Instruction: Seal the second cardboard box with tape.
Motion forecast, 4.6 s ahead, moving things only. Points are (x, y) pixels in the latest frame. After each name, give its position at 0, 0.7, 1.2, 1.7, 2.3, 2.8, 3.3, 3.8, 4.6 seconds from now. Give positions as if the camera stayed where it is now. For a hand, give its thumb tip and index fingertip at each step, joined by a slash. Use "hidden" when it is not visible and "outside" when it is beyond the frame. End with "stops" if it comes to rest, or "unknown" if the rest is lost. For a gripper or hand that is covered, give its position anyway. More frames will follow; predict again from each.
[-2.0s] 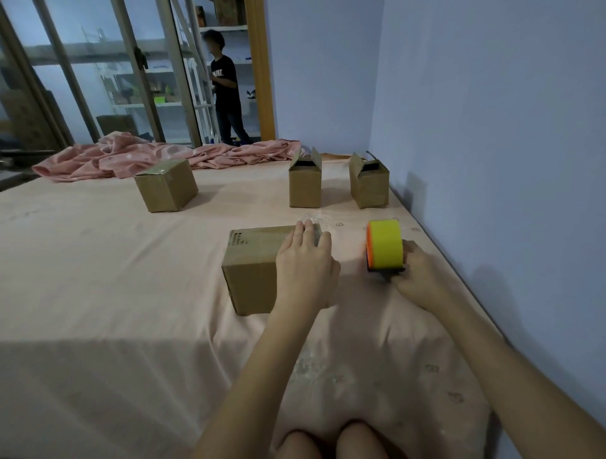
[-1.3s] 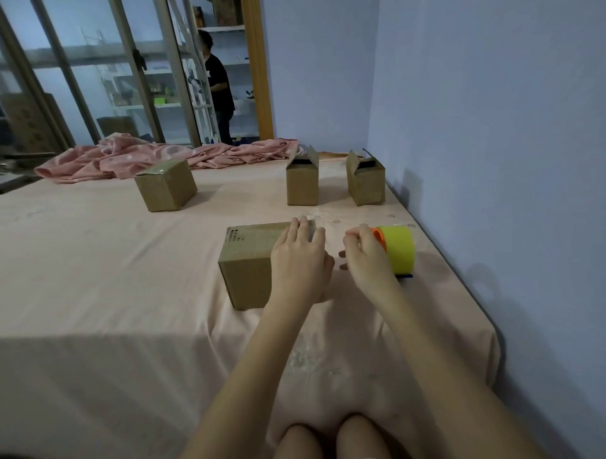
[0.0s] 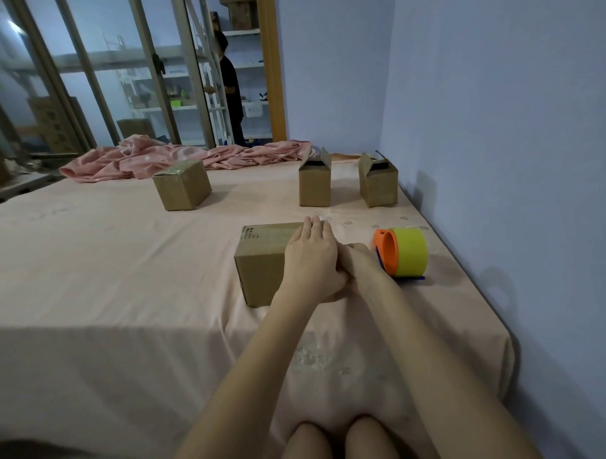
closed brown cardboard box: (283, 263) (290, 262) (292, 262) (302, 250) (329, 252) (329, 252) (321, 252) stops
blue and orange tape dispenser with yellow roll: (401, 253) (401, 253) (401, 253) (401, 253) (403, 252) (414, 232) (435, 211) (437, 225) (408, 243)
left hand: (338, 259)/(324, 211) (245, 222)/(240, 212) (244, 231)/(233, 227) (296, 241)/(276, 241) (344, 253)/(343, 220) (360, 252)/(348, 202) (418, 260)/(390, 198) (359, 242)/(351, 228) (335, 237)/(342, 247)
right hand: (336, 245)/(335, 251) (341, 224)/(321, 227) (353, 224)/(348, 213) (304, 257)/(323, 236) (383, 266)/(429, 235) (407, 240)/(417, 222) (432, 188)/(434, 182) (443, 202)/(458, 194) (421, 224)/(437, 230)

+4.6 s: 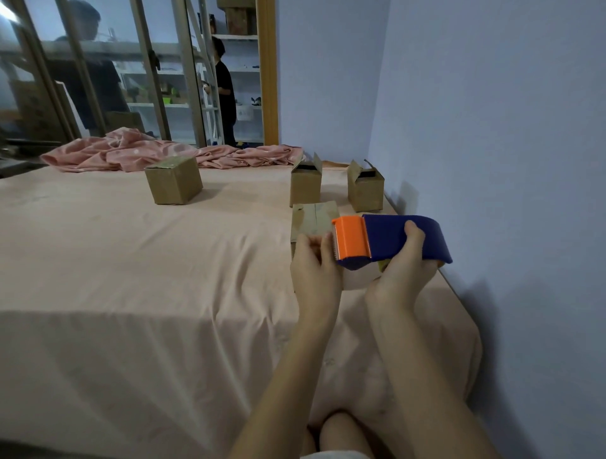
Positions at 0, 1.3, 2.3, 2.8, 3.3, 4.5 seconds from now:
blue and orange tape dispenser with yellow roll: (393, 239) (377, 203) (350, 190) (346, 190) (347, 191) (366, 220)
left hand: (327, 231)/(333, 241) (285, 218)/(284, 237) (278, 225)/(280, 243) (284, 232)/(290, 251) (271, 259)/(276, 257) (292, 257)/(298, 243)
right hand: (405, 223)/(419, 229) (356, 180)/(385, 175) (320, 174)/(341, 167) (316, 172)/(338, 166) (320, 173)/(342, 168) (372, 197)/(372, 203)

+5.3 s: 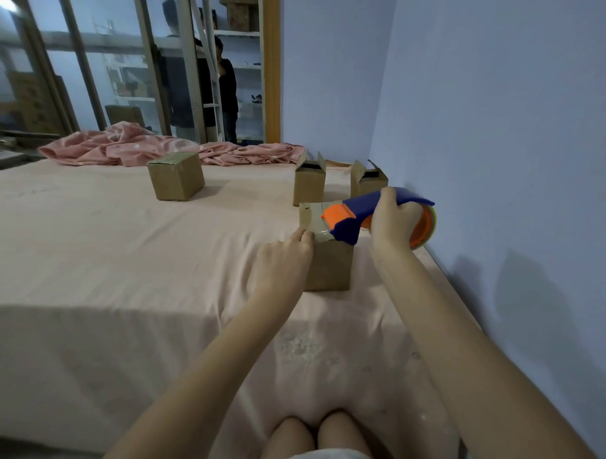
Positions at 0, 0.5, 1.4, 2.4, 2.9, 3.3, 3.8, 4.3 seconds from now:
blue and orange tape dispenser with yellow roll: (381, 217) (389, 216) (388, 219) (397, 222) (401, 212) (403, 208) (408, 219) (426, 204)
left hand: (300, 246)/(306, 229) (301, 251)/(306, 228) (316, 271)/(325, 247) (318, 270)/(326, 249) (324, 275)/(330, 249) (321, 275)/(328, 252) (319, 276)/(326, 250) (332, 244)/(334, 225)
right hand: (390, 190)/(385, 196) (398, 192)/(399, 196) (396, 198)/(396, 202) (408, 199)/(411, 203) (407, 187)/(409, 193) (408, 183)/(406, 189) (417, 198)/(412, 201) (424, 177)/(427, 187)

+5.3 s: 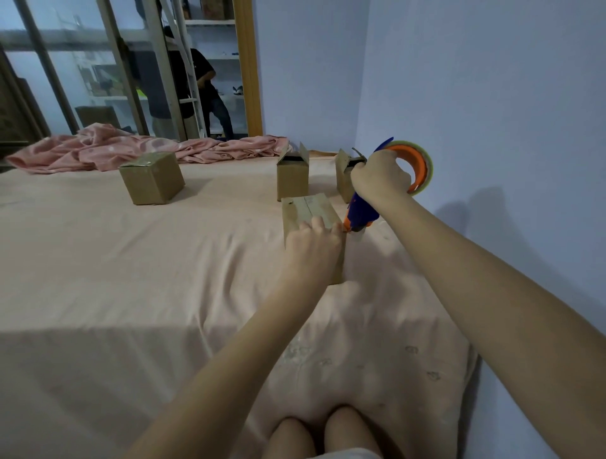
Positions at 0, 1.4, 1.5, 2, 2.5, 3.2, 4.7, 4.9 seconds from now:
closed brown cardboard box: (314, 237) (316, 236) (316, 236) (315, 237) (314, 240) (313, 247) (309, 251) (309, 252)
blue and orange tape dispenser with yellow roll: (389, 182) (381, 228) (382, 237) (387, 255) (393, 256) stops
left hand: (333, 238)/(331, 213) (319, 240)/(325, 219) (319, 242)/(324, 223) (321, 250)/(323, 214) (284, 231)/(278, 221) (278, 242)/(290, 225) (302, 251)/(285, 235) (286, 227)/(287, 239)
right hand: (365, 167)/(379, 162) (379, 260)/(374, 244) (392, 267)/(382, 257) (408, 273)/(402, 249) (341, 221)/(339, 207) (346, 247)/(339, 223) (321, 249)/(336, 226) (333, 230)/(334, 228)

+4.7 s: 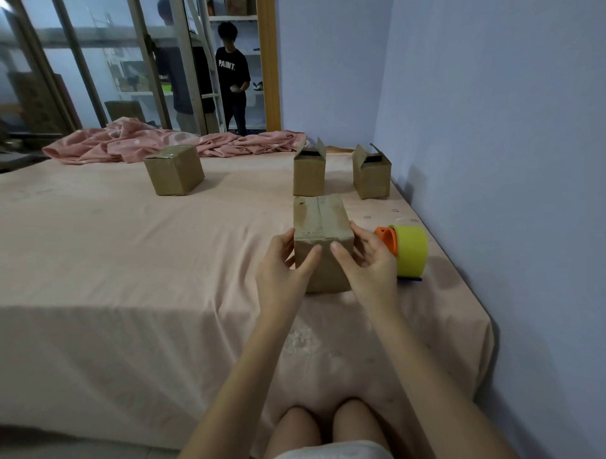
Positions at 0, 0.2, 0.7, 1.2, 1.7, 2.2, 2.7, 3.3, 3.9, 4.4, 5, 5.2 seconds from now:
closed brown cardboard box: (323, 243) (322, 244) (322, 242) (322, 242) (321, 242) (320, 240) (308, 227) (346, 241) (346, 241) (352, 236) (345, 233) (345, 233)
blue and orange tape dispenser with yellow roll: (404, 252) (404, 252) (404, 252) (404, 252) (404, 252) (404, 252) (404, 252) (404, 252) (404, 252) (425, 244) (444, 224) (426, 222)
left hand: (316, 243)/(299, 227) (301, 218)/(301, 231) (312, 239)/(294, 227) (310, 244)/(298, 228) (293, 239)/(298, 221) (308, 278)/(305, 253) (274, 219)/(268, 221) (315, 196)/(337, 206) (357, 261)/(322, 223) (360, 252)/(327, 214) (331, 228)/(294, 204) (346, 234)/(343, 229)
right hand: (334, 242)/(350, 220) (347, 223)/(348, 222) (338, 241)/(346, 221) (335, 240)/(347, 222) (357, 233)/(350, 223) (358, 194)/(352, 198) (346, 235)/(350, 211) (322, 316)/(325, 268) (400, 283)/(410, 262) (404, 270)/(412, 259) (477, 198)/(475, 197) (480, 199)/(472, 197)

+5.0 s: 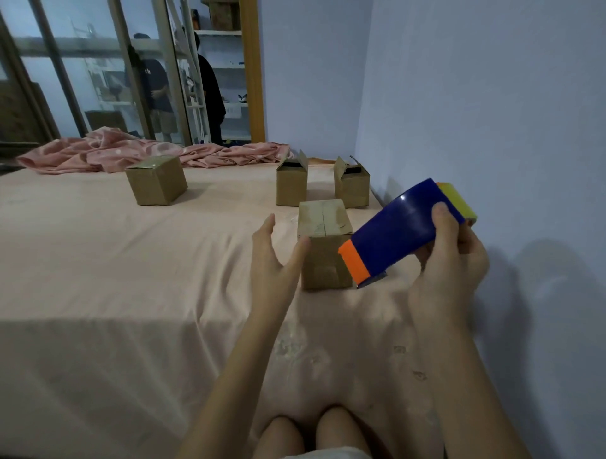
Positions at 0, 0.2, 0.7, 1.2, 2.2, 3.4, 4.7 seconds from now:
blue and orange tape dispenser with yellow roll: (407, 230) (393, 229) (410, 236) (397, 235) (412, 204) (388, 189) (383, 187)
left hand: (310, 236)/(274, 213) (323, 241)/(320, 237) (346, 245)/(350, 250) (324, 233)/(333, 242) (271, 223)/(273, 245) (282, 230)/(284, 250) (331, 255)/(304, 220)
right hand: (438, 206)/(437, 205) (443, 208)/(436, 205) (411, 214)/(433, 211) (413, 214)/(423, 218) (400, 184)/(443, 178) (362, 175)/(393, 162) (356, 172)/(384, 158)

